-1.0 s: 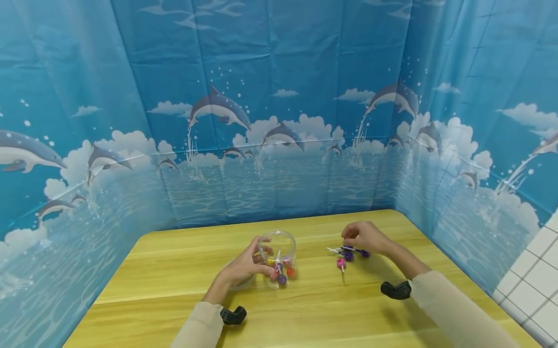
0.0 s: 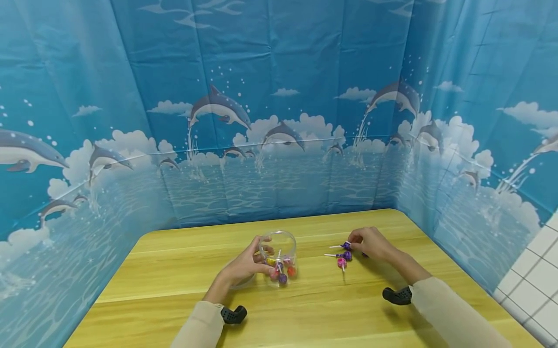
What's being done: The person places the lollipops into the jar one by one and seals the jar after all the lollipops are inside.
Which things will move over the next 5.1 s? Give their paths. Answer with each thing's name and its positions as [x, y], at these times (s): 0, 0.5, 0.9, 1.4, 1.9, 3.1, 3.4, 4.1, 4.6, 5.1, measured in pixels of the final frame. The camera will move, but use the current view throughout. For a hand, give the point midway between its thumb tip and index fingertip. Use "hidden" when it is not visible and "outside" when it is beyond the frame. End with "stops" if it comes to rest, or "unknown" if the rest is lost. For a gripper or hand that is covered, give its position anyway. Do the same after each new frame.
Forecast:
purple lollipop: [363, 251] [363, 250] [356, 243] [346, 234] [334, 230] [286, 237] [281, 242] [280, 251] [282, 262] [280, 265]
right hand: [357, 244] [361, 239] [363, 232] [359, 223] [348, 220] [298, 224] [292, 231] [286, 242] [287, 250] [287, 245]

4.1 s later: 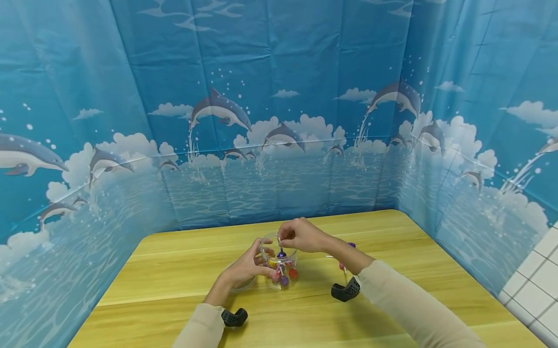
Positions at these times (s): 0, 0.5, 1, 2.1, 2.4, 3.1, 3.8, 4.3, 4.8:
purple lollipop: [282, 253] [283, 264] stops
purple lollipop: [346, 248] [346, 248] [346, 248] [346, 248] [346, 248] [346, 248] [348, 250] [348, 245] [339, 238]
right hand: [288, 244] [288, 252] [288, 247] [327, 231] [339, 233] [342, 246] [345, 241] [352, 234] [350, 229]

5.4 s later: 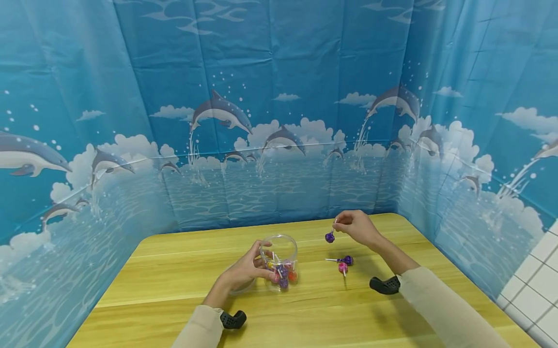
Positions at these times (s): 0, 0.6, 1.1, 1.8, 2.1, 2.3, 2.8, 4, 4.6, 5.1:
purple lollipop: [330, 236] [313, 232] [290, 232] [269, 251] [266, 256] [267, 263] hidden hidden hidden hidden
purple lollipop: [347, 260] [347, 260] [347, 260] [347, 260] [347, 260] [347, 260] [347, 260] [347, 260] [347, 260] [333, 259]
right hand: [342, 226] [325, 221] [303, 220] [278, 239] [273, 247] [271, 250] [274, 248] [320, 239] [335, 253] [338, 259]

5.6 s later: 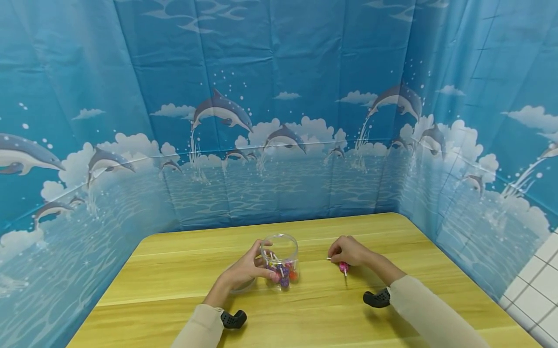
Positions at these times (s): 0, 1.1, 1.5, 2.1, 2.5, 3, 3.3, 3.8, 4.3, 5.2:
purple lollipop: [333, 259] [336, 246] [328, 241] [307, 231] [288, 233] [279, 245] [278, 248] [281, 260] stops
right hand: [337, 259] [349, 234] [343, 230] [323, 220] [303, 222] [289, 235] [285, 238] [286, 238] [300, 233] [331, 243]

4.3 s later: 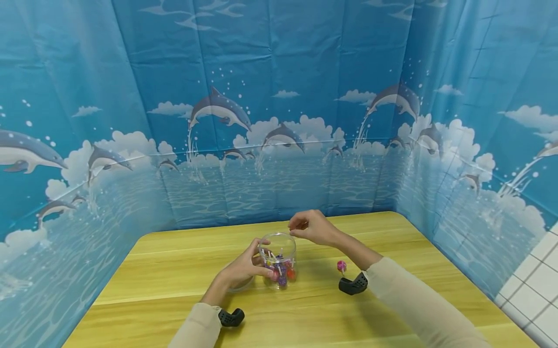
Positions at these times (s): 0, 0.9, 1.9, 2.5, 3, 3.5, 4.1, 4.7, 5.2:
pink lollipop: [342, 267] [342, 267] [341, 267] [341, 267] [343, 259] [328, 250] [310, 238] [283, 242] [287, 262]
right hand: [297, 232] [328, 241] [349, 271] [347, 266] [350, 248] [338, 236] [323, 224] [291, 229] [287, 245]

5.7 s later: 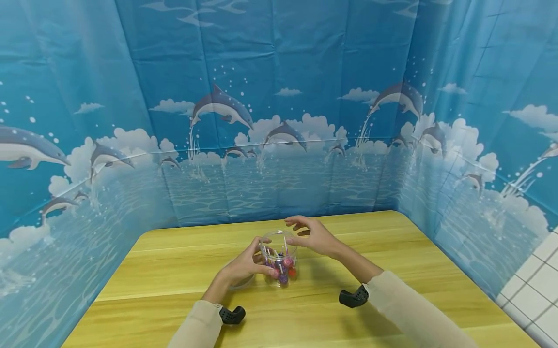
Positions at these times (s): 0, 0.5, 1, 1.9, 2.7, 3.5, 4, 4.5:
clear round jar lid: [242, 282] [242, 282] [242, 282] [242, 282] [235, 275] [241, 256] [248, 246] [256, 236]
left hand: [282, 254] [282, 254] [281, 253] [237, 267] [244, 273] [250, 253] [257, 238] [268, 229]
right hand: [293, 230] [290, 242] [287, 247] stops

